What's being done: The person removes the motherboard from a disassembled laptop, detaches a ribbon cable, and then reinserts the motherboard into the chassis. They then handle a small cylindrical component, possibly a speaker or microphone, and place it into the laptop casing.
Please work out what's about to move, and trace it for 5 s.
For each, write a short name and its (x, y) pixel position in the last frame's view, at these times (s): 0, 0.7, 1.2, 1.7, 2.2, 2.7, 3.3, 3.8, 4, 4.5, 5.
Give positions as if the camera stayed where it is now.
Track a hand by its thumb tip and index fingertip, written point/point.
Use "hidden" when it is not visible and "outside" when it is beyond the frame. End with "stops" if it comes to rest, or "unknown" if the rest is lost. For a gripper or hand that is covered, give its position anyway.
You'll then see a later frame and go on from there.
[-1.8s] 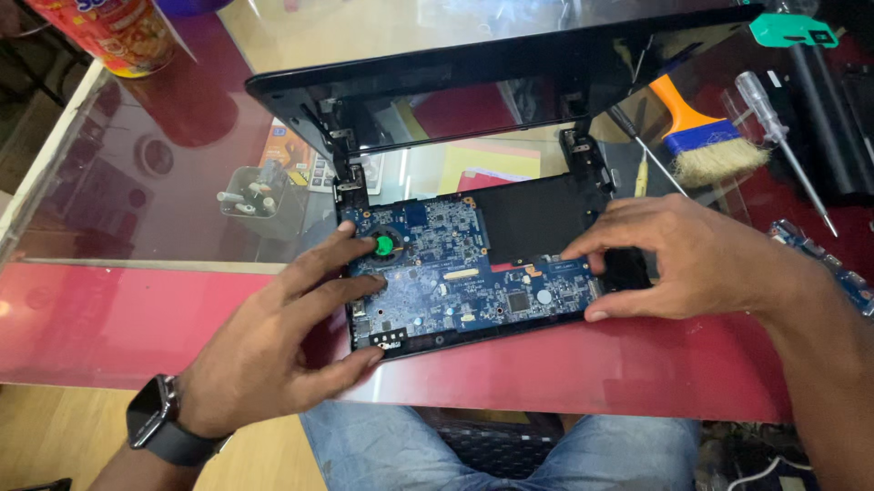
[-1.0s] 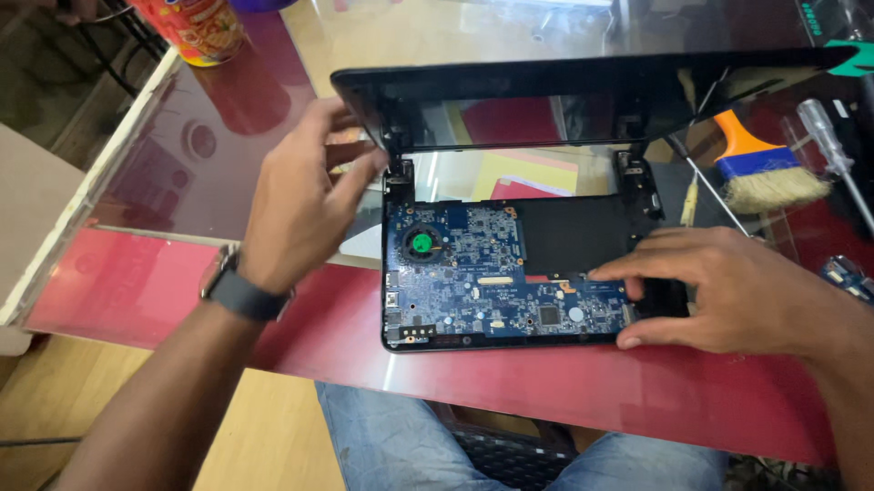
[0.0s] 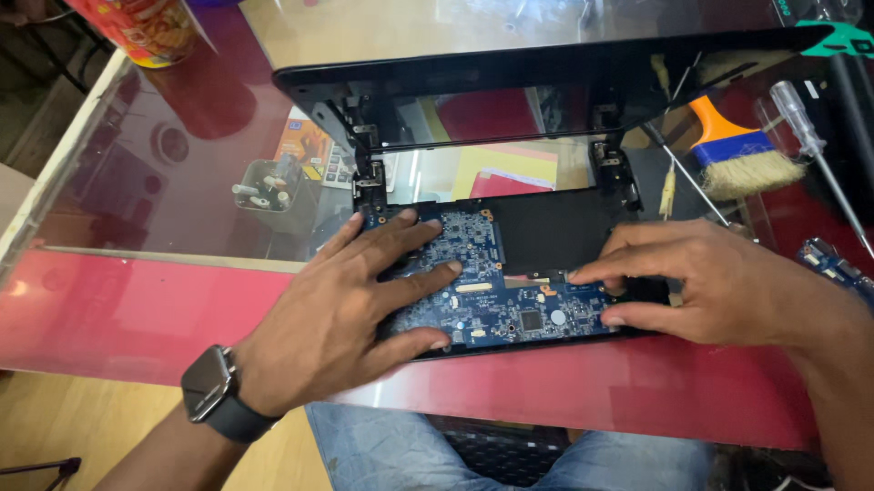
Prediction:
left hand: (444, 340)/(456, 272) (448, 342)/(451, 262) (391, 365)/(381, 211) (379, 363)/(397, 218) (373, 374)/(385, 219) (366, 365)/(375, 225) (359, 315)/(371, 247) (357, 309)/(373, 244) (354, 288)/(374, 236) (343, 216)/(381, 194) (355, 221)/(379, 201)
right hand: (611, 319)/(569, 281) (606, 340)/(572, 283) (610, 320)/(584, 263) (609, 329)/(581, 268) (599, 330)/(578, 270) (607, 326)/(583, 255) (605, 323)/(582, 249) (600, 322)/(572, 255) (600, 325)/(581, 260) (597, 325)/(586, 257) (588, 322)/(579, 256)

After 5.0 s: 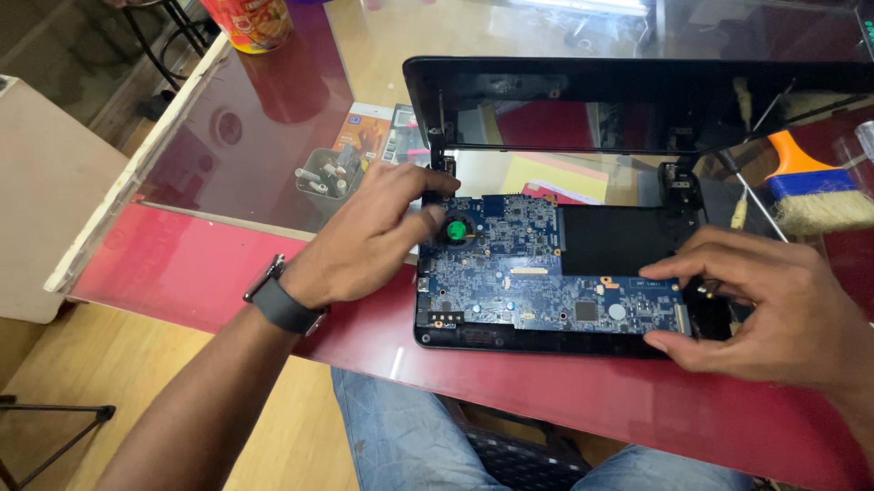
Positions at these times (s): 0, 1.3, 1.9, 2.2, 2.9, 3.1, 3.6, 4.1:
blue laptop motherboard: (523, 276) (510, 277) (510, 277) (509, 277) (514, 276) (517, 272) (523, 263) (502, 239)
left hand: (435, 210)/(454, 194) (447, 298)/(440, 215) (447, 293)/(451, 209) (486, 292)/(492, 201) (485, 284)/(494, 193) (471, 346)/(503, 203) (463, 323)/(474, 180) (448, 319)/(463, 172)
right hand: (647, 336)/(647, 269) (634, 358)/(616, 282) (638, 355)/(614, 287) (635, 355)/(614, 286) (638, 370)/(614, 278) (646, 348)/(636, 269) (817, 289)/(704, 201) (739, 255)/(684, 218)

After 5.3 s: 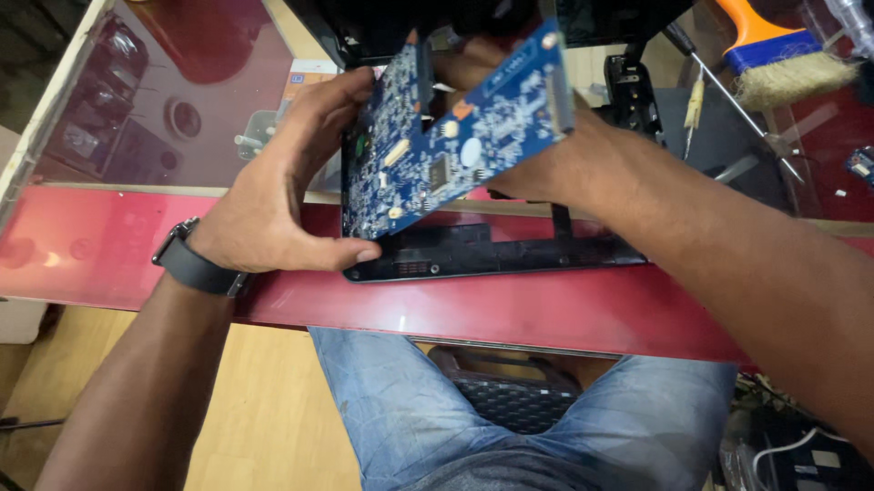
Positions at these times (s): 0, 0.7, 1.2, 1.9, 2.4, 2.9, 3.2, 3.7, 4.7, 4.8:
blue laptop motherboard: (426, 150) (452, 180) (451, 203) (451, 201) (450, 199) (443, 194) stops
left hand: (373, 247)/(363, 79) (393, 255)/(387, 95) (399, 261)/(396, 117) (393, 257)/(395, 134) (370, 211)/(361, 117) (389, 229)/(391, 127) (394, 232)/(389, 126) (389, 234)/(399, 136) (386, 241)/(380, 121) (387, 239)/(382, 120)
right hand: (454, 135)/(414, 100) (496, 105)/(429, 91) (525, 113)/(493, 103) (670, 206)/(623, 201) (578, 273)/(538, 162) (562, 253)/(499, 194) (541, 218)/(518, 192) (437, 111)/(439, 113) (466, 114)/(456, 111) (470, 120)/(460, 115)

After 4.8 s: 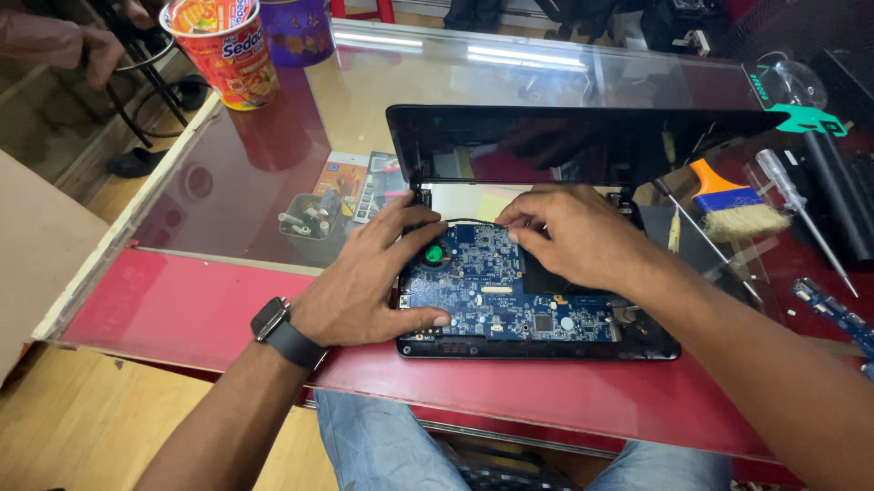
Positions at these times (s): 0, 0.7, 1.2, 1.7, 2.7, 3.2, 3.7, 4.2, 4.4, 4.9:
blue laptop motherboard: (489, 292) (493, 288) (493, 289) (497, 294) (467, 307) (423, 335) (482, 311) (475, 314) stops
black open laptop chassis with screen: (530, 237) (530, 237) (530, 237) (530, 237) (515, 281) (510, 292) (527, 267) stops
left hand: (447, 322)/(447, 228) (449, 318)/(446, 218) (451, 321)/(436, 206) (494, 259)/(496, 218) (450, 290)/(445, 228) (414, 279)/(424, 251) (471, 236)/(495, 236) (436, 246)/(487, 228) (447, 240)/(489, 229) (439, 243)/(485, 224)
right hand: (510, 232)/(500, 226) (516, 237)/(502, 219) (516, 245)/(506, 217) (569, 233)/(533, 234) (556, 255)/(552, 239) (592, 268)/(592, 264) (536, 341)/(523, 288) (513, 334)/(510, 255) (512, 332)/(513, 255) (503, 336)/(507, 254)

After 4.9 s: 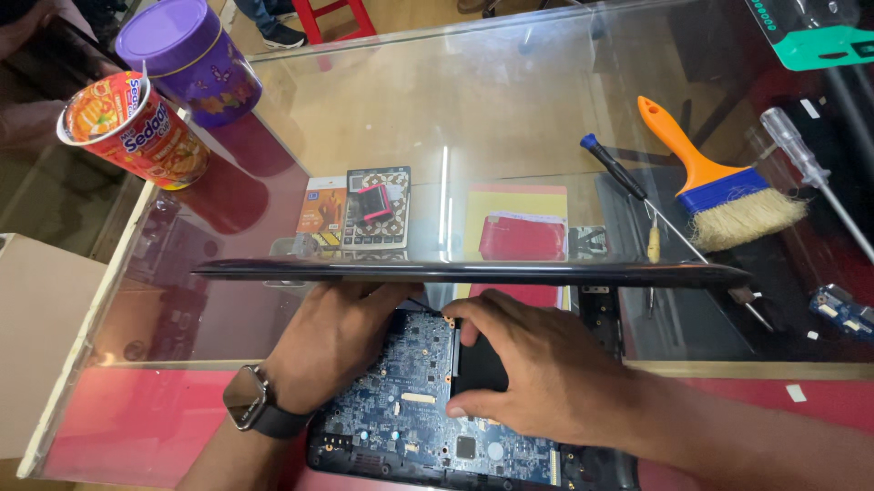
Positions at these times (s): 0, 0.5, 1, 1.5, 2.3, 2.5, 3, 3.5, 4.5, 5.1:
blue laptop motherboard: (414, 401) (415, 406) (415, 409) (410, 401) (384, 341) (411, 343) (435, 324) (437, 331) (441, 329) (448, 333)
left hand: (374, 317)/(419, 287) (379, 321)/(408, 306) (367, 343)/(390, 302) (353, 349)/(378, 301) (265, 280)/(345, 287) (320, 298)/(349, 290) (350, 317)/(333, 303) (356, 320)/(359, 321) (348, 313)/(364, 290) (353, 314)/(377, 310)
right hand: (452, 417)/(448, 318) (460, 424)/(453, 330) outside/(442, 355) (499, 474)/(433, 379) (523, 404)/(461, 348) (542, 400)/(482, 347) (570, 403)/(497, 332) (564, 412)/(496, 340) (573, 410)/(506, 338) (585, 411)/(517, 336)

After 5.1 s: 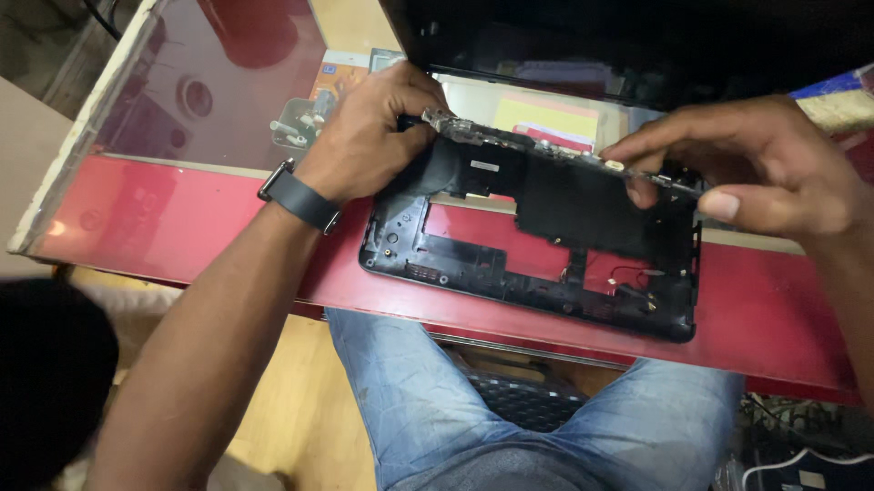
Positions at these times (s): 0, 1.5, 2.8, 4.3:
blue laptop motherboard: (539, 149) (553, 175) (548, 132) (557, 133)
black open laptop chassis with screen: (546, 173) (547, 206) (547, 173) (552, 172)
left hand: (421, 130)/(448, 132) (443, 172)/(424, 176) (496, 229)/(489, 138) (493, 213)/(495, 138)
right hand: (705, 206)/(619, 154) (709, 216)/(629, 170) (688, 196)/(618, 139) (685, 193)/(627, 137)

